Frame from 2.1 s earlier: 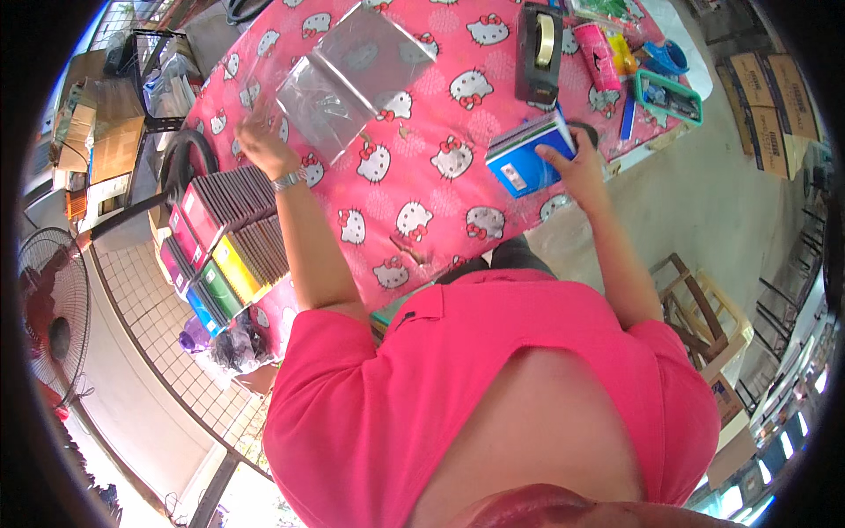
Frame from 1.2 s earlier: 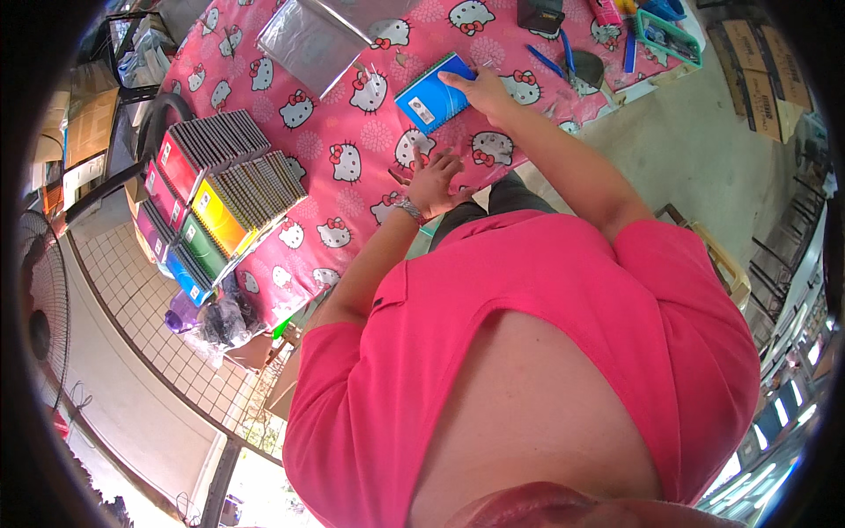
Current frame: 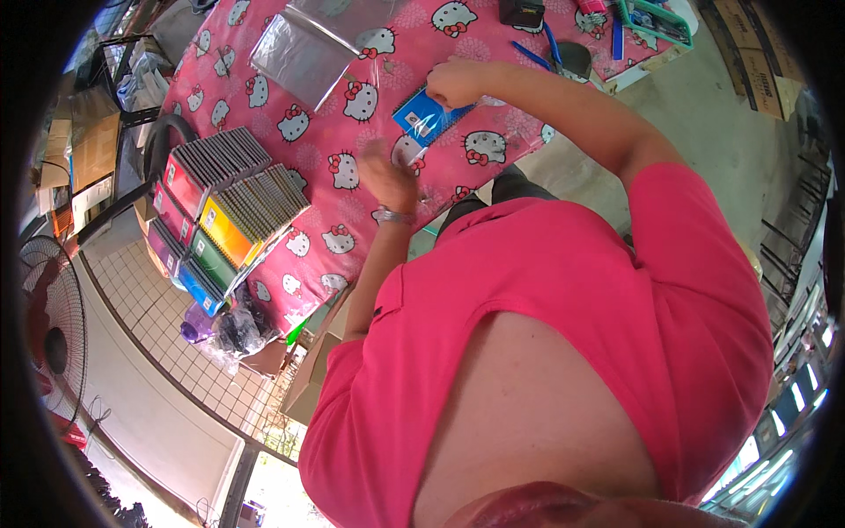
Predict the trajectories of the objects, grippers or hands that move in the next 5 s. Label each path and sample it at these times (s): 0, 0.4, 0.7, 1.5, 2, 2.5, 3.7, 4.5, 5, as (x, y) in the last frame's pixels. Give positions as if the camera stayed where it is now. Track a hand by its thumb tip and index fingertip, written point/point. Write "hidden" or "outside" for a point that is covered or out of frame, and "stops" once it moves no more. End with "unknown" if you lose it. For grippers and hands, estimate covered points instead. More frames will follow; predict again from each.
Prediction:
bundle of small spiral notebooks: (430, 116) (434, 105) (433, 110) (427, 112) (440, 100) (436, 107) (432, 101) (424, 111) (427, 128)
clear plastic wrapping sheet: (433, 121) (432, 115) (430, 109) (431, 108) (440, 93) (439, 93) (436, 97) (428, 107) (428, 126)
left hand: (396, 150)/(383, 140) (480, 154)/(453, 121) (477, 150)/(449, 121) (396, 152)/(391, 133) (432, 123)/(419, 100) (425, 121)/(420, 108) (439, 129)/(426, 107) (408, 133)/(382, 116) (368, 126)/(389, 131)
right hand: (451, 106)/(448, 100) (476, 86)/(473, 81) (392, 61)/(383, 50) (441, 121)/(425, 105) (454, 78)/(442, 78) (463, 155)/(451, 127) (515, 40)/(509, 37) (456, 118)/(477, 112) (469, 100)/(452, 108)

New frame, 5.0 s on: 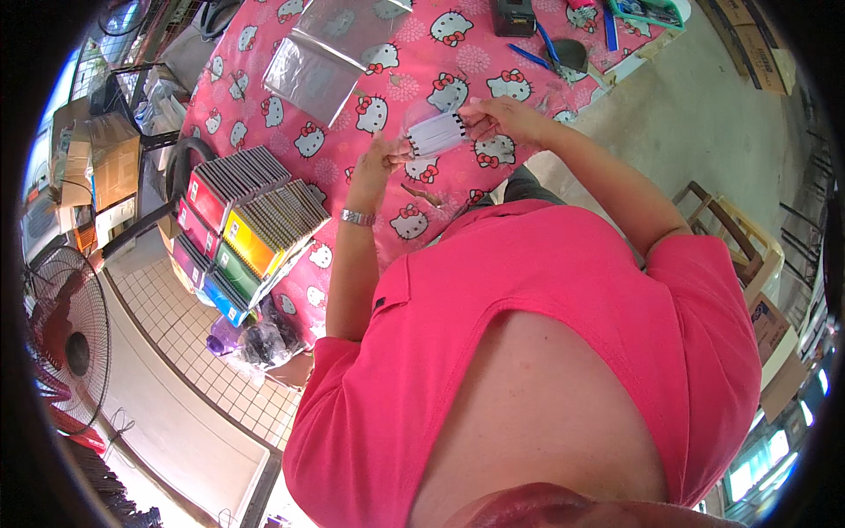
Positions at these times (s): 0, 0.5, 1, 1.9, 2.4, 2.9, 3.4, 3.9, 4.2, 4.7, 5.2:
bundle of small spiral notebooks: (436, 135) (438, 135) (428, 134) (433, 133) (425, 126) (429, 124) (434, 121) (430, 128) (396, 144) (413, 141) (419, 142)
clear plastic wrapping sheet: (436, 132) (436, 128) (426, 129) (429, 128) (423, 123) (429, 124) (434, 121) (430, 128) (396, 144) (412, 139) (412, 134)
left hand: (379, 136)/(400, 140) (413, 127)/(413, 111) (416, 152)/(401, 130) (416, 133)/(423, 115) (420, 145)/(417, 134) (423, 133)/(410, 116) (420, 118)/(419, 104) (391, 130)/(385, 116) (439, 176)/(442, 167) (384, 148)/(379, 130) (398, 144)/(399, 123)
right hand: (472, 103)/(457, 114) (452, 119)/(438, 96) (450, 157)/(451, 115) (442, 126)/(436, 116) (437, 134)/(439, 125) (522, 8)/(522, 12) (506, 47)/(505, 45) (421, 113)/(419, 90) (421, 147)/(382, 110) (429, 124)/(420, 114) (425, 130)/(407, 121)

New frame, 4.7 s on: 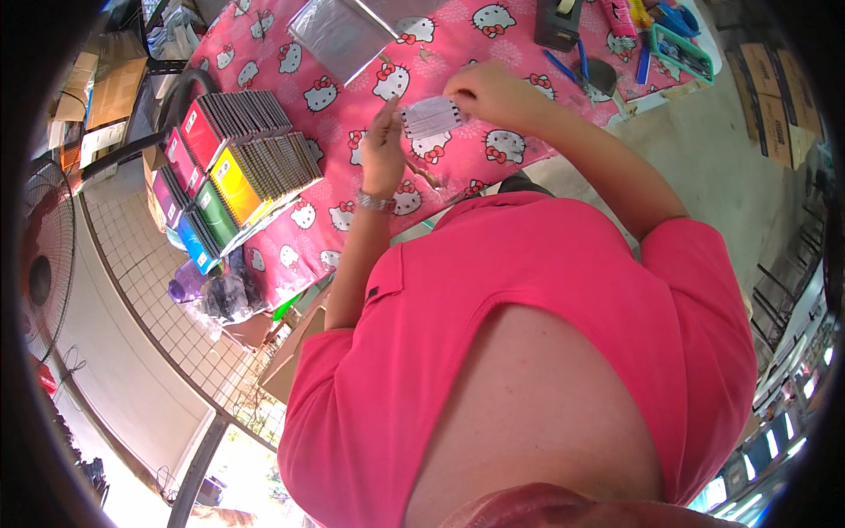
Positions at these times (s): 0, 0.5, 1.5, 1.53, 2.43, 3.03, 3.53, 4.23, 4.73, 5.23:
bundle of small spiral notebooks: (430, 119) (433, 121) (426, 121) (427, 120) (433, 118) (444, 115) (309, 290) (377, 315) (373, 322) hidden
clear plastic wrapping sheet: (430, 116) (428, 112) (424, 117) (424, 116) (433, 118) (444, 115) (309, 290) (377, 315) (373, 322) hidden
left hand: (399, 119)/(398, 100) (412, 118)/(417, 98) (423, 134)/(414, 127) (424, 132)/(414, 126) (418, 110)/(417, 106) (422, 118)/(428, 109) (322, 294)/(291, 309) (368, 279)/(369, 283) (366, 282)/(368, 282) (372, 302)/(375, 298)
right hand: (453, 105)/(445, 93) (444, 111)/(427, 98) (441, 118)/(446, 113) (441, 117)/(446, 111) (503, 52)/(508, 54) (459, 108)/(447, 92) (340, 291)/(319, 273) (279, 234)/(271, 231) (180, 124)/(182, 111) (185, 144)/(185, 127)

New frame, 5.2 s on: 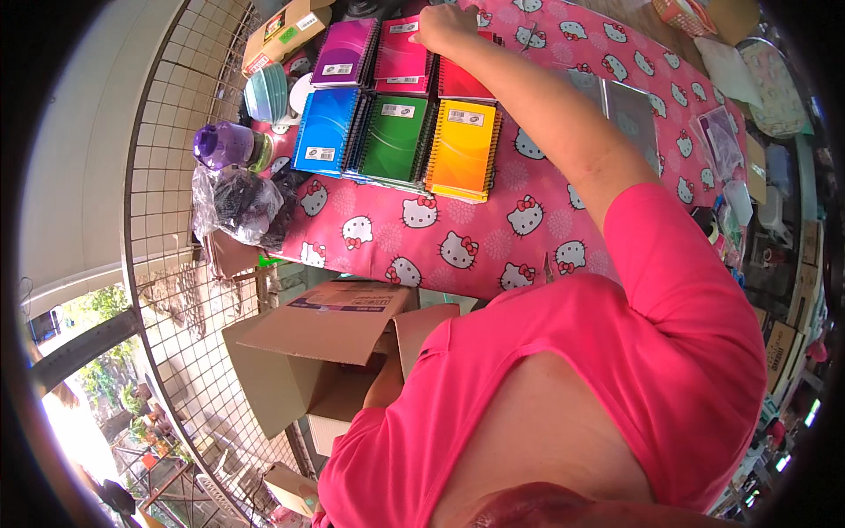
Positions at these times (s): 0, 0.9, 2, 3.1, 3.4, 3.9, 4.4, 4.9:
bundle of small spiral notebooks: hidden (338, 43) (412, 229) (387, 251) (386, 255) (551, 227) (552, 233) (545, 226)
left hand: (369, 322)/(371, 320) (352, 56)/(333, 45) (398, 243)/(409, 230) (337, 274)/(367, 234) (367, 266)/(381, 245) (558, 249)/(543, 219) (549, 247)/(557, 217) (546, 244)/(552, 222)
right hand: (415, 36)/(430, 24) (461, 67)/(504, 53) (455, 138)/(491, 104) (337, 167)/(336, 122) (338, 128)/(359, 78) (566, 250)/(578, 195) (567, 249)/(580, 212) (572, 243)/(585, 211)

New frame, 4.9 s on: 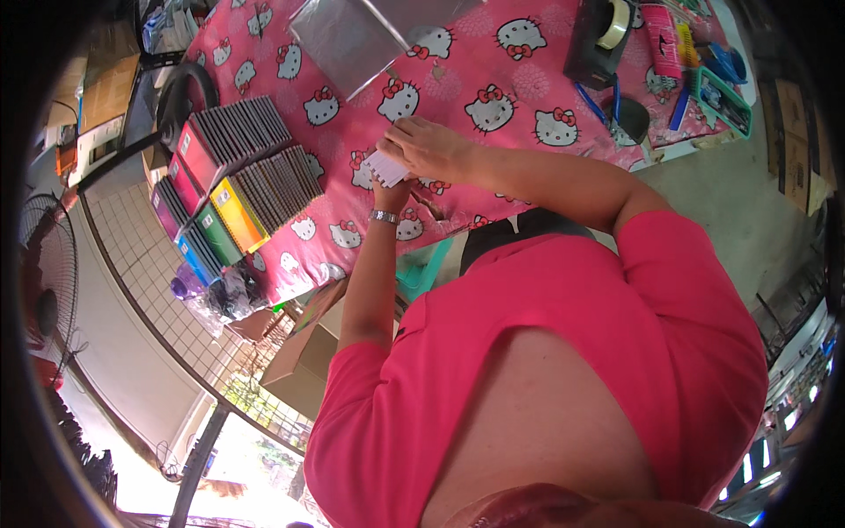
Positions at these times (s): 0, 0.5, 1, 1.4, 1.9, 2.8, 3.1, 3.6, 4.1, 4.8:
bundle of small spiral notebooks: (391, 164) (534, 116) (532, 113) (539, 105) (550, 97) (431, 112) (427, 118) (433, 113) (437, 116) (440, 116)
clear plastic wrapping sheet: hidden outside outside outside (436, 111) (432, 142) (425, 127) (428, 124) (422, 105) (434, 97)
left hand: (419, 169)/(407, 146) (462, 3)/outside outside (295, 20)/(299, 7) (463, 193)/(459, 185) (452, 185)/(452, 176) (403, 156)/(398, 150) (482, 162)/(450, 128) (448, 146)/(436, 125) (408, 118)/(402, 112)
right hand: (410, 171)/(384, 139) (536, 135)/(545, 91) (536, 134)/(547, 89) (535, 125)/(551, 84) (545, 107)/(588, 73) (424, 106)/(457, 70) (463, 127)/(455, 112) (477, 89)/(476, 80) (388, 76)/(385, 71) (471, 104)/(459, 87)

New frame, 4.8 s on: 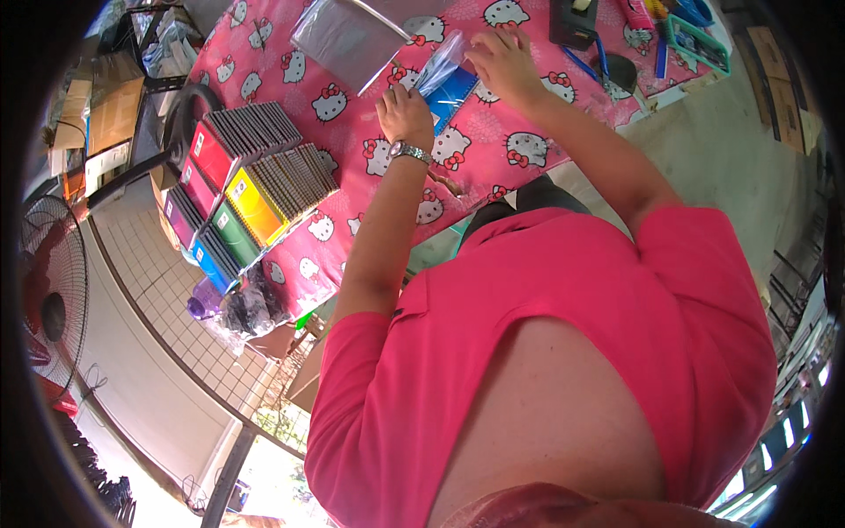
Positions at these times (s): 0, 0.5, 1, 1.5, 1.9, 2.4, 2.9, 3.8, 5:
bundle of small spiral notebooks: (446, 95) (441, 89) (435, 86) (430, 94) (431, 94) (444, 94) (465, 112) (466, 124) (463, 113)
clear plastic wrapping sheet: (440, 74) (442, 70) (442, 78) (430, 91) (429, 96) (449, 81) (463, 106) (463, 117) (463, 113)
left hand: (416, 99)/(410, 95) (426, 103)/(422, 104) (441, 110)/(421, 91) (434, 120)/(420, 98) (448, 125)/(431, 97) (416, 90)/(403, 110) (399, 110)/(403, 98) (441, 136)/(453, 117) (449, 118)/(446, 99)
right hand: (475, 76)/(462, 62) (437, 159)/(424, 108) (585, 25)/(583, 28) (441, 85)/(448, 82) (445, 88)/(446, 70) (452, 110)/(451, 121) (501, 91)/(493, 80) (488, 134)/(475, 117) (549, 62)/(550, 64)

